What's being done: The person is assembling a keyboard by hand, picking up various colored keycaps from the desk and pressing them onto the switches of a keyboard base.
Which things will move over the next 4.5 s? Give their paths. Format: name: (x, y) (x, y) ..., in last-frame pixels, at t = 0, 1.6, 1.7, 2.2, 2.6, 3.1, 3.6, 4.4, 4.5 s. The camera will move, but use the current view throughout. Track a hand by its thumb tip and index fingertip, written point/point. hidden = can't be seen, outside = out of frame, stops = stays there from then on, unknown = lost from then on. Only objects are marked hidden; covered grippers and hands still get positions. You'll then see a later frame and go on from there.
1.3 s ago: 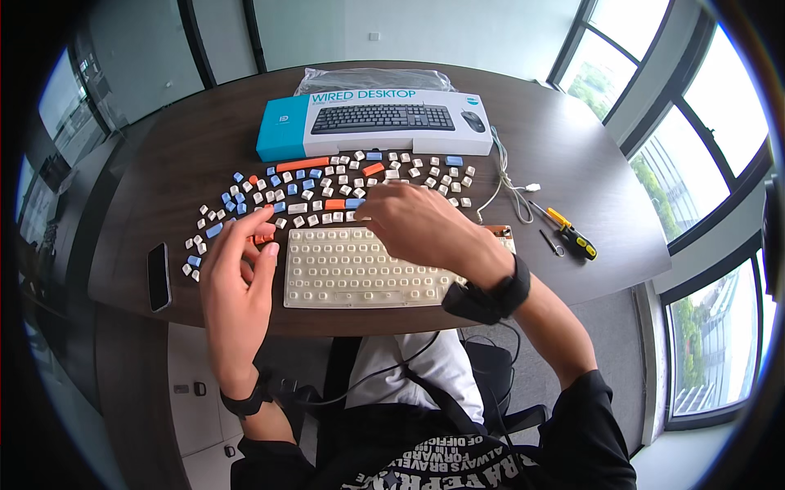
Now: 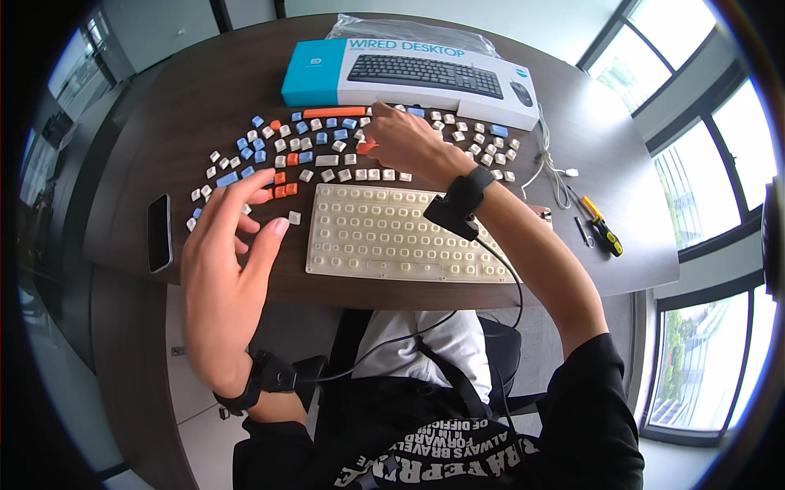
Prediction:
long orange keycap: (367, 146) (552, 263) (551, 263) stops
left hand: (278, 223)/(268, 177) (453, 271)/(459, 242) (452, 271)/(455, 243) (449, 275)/(456, 245) (449, 276)/(457, 246) (453, 278)/(457, 249) (453, 280)/(456, 250) (403, 198)/(399, 171) (386, 164)/(380, 145)
right hand: (377, 146)/(378, 142) (550, 275)/(551, 250) (550, 275)/(551, 249) (548, 273)/(548, 252) stops

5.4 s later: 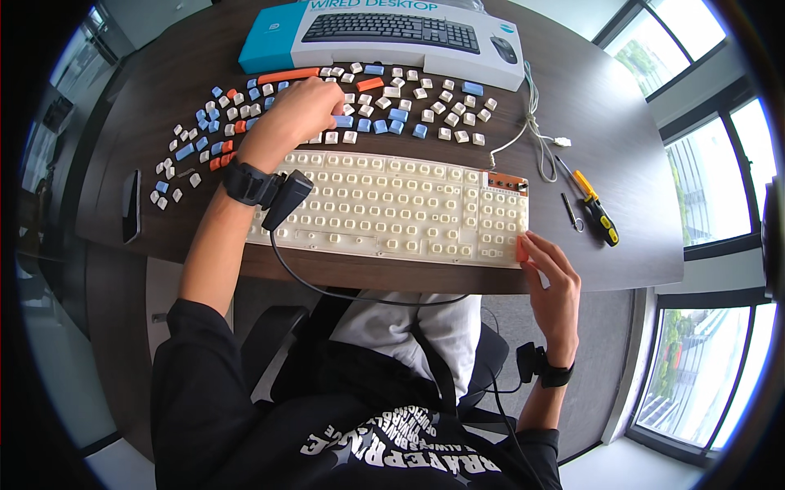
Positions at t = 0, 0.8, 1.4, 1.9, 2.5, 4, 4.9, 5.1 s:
long blue keycap: (341, 121) (453, 258) (505, 250) (528, 223) stops
left hand: (327, 124)/(330, 112) (443, 269)/(433, 251) (439, 261)/(441, 242) (392, 203)/(390, 197) (398, 205)/(391, 202) (358, 140)/(351, 128) (359, 126)/(360, 115) (358, 126)/(357, 117)
right hand: (527, 262)/(524, 239) (458, 281)/(462, 237) (497, 267)/(511, 228) (526, 239)/(528, 204) (526, 234)/(525, 207) (527, 220)/(522, 218) stops

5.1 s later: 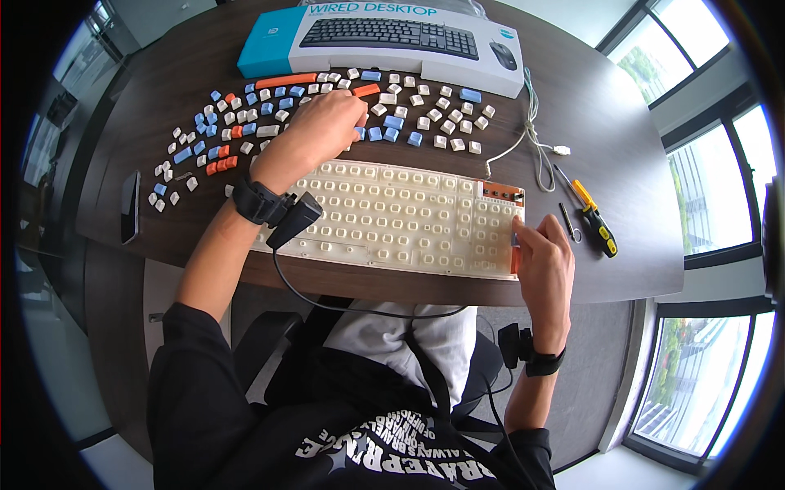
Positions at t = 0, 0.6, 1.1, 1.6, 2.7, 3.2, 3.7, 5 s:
small blue keycap: (359, 132) (485, 210) (516, 208) (521, 206) hidden (519, 215) stops
left hand: (353, 133)/(353, 124) (477, 206)/(475, 193) (510, 207)/(508, 196) (514, 208)/(512, 198) (516, 204)/(510, 202) (512, 207)/(508, 206) (490, 208)/(514, 204) (478, 306)/(499, 244)

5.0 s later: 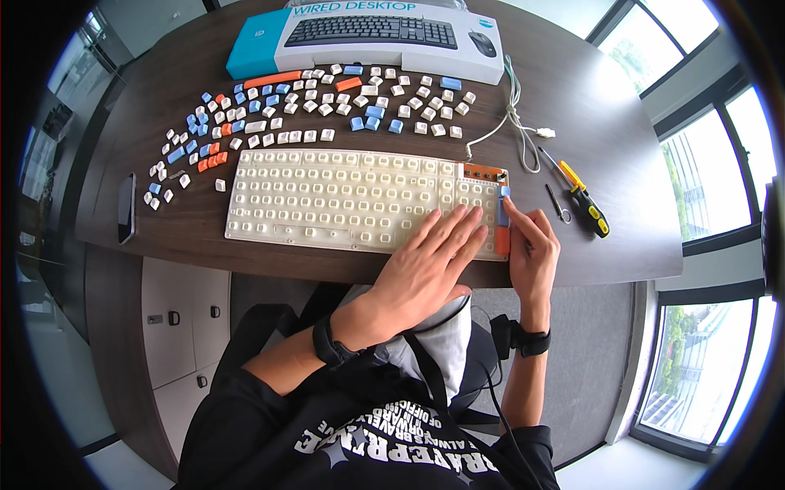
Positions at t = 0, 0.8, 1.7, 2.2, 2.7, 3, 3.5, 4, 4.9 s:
small blue keycap: (357, 124) (357, 124) (357, 124) (357, 123) (353, 121) (412, 142) (493, 192) stops
right hand: (517, 225)/(508, 200) (517, 224)/(508, 201) (515, 228)/(504, 219) stops

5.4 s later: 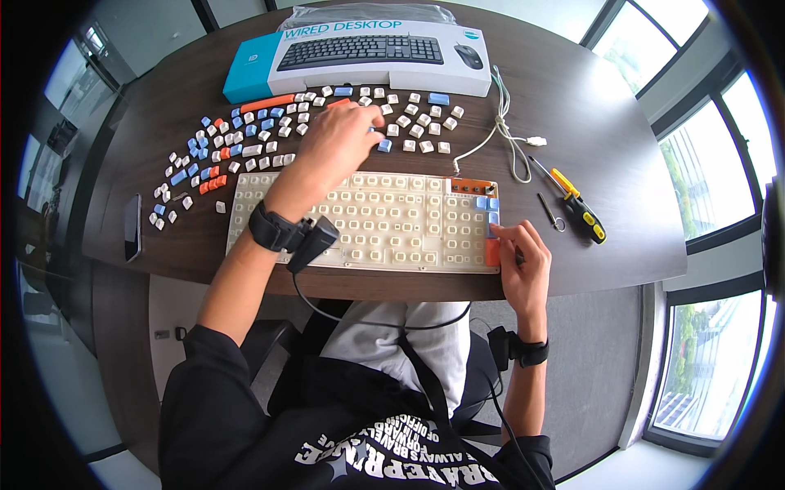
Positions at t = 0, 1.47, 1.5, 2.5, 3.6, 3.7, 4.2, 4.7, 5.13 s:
small blue keycap: (385, 146) (385, 146) (385, 146) (385, 146) (454, 199) (456, 202) (449, 199) (450, 199) hidden
left hand: (382, 139)/(379, 129) (463, 202)/(464, 192) (463, 203)/(463, 192) (461, 200)/(462, 189) (449, 200)/(444, 189) (450, 204)/(448, 193) (445, 205)/(442, 190) (447, 204)/(443, 192) (446, 207)/(448, 197)

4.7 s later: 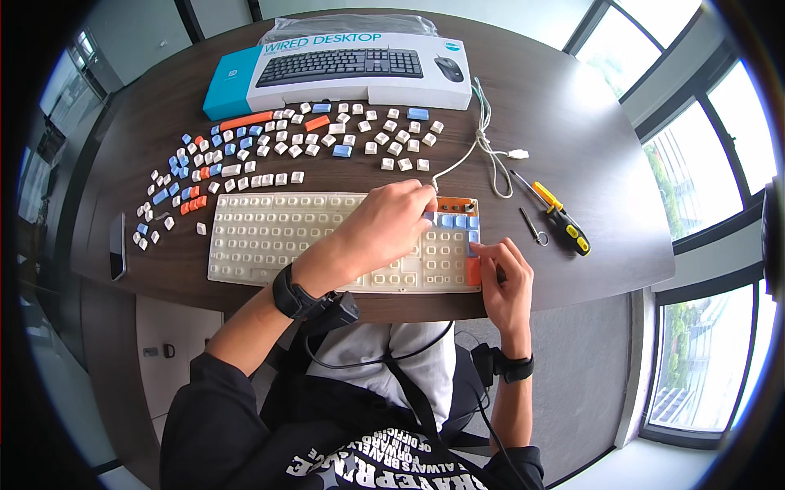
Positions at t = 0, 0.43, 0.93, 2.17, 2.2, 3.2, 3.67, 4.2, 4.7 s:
left hand: (428, 222)/(424, 210) (426, 225)/(429, 215) (437, 226)/(436, 223) (431, 217)/(430, 216) (431, 217)/(430, 216) (427, 219)/(430, 205) (433, 217)/(431, 207) (436, 221)/(434, 213) (422, 223)/(426, 212)

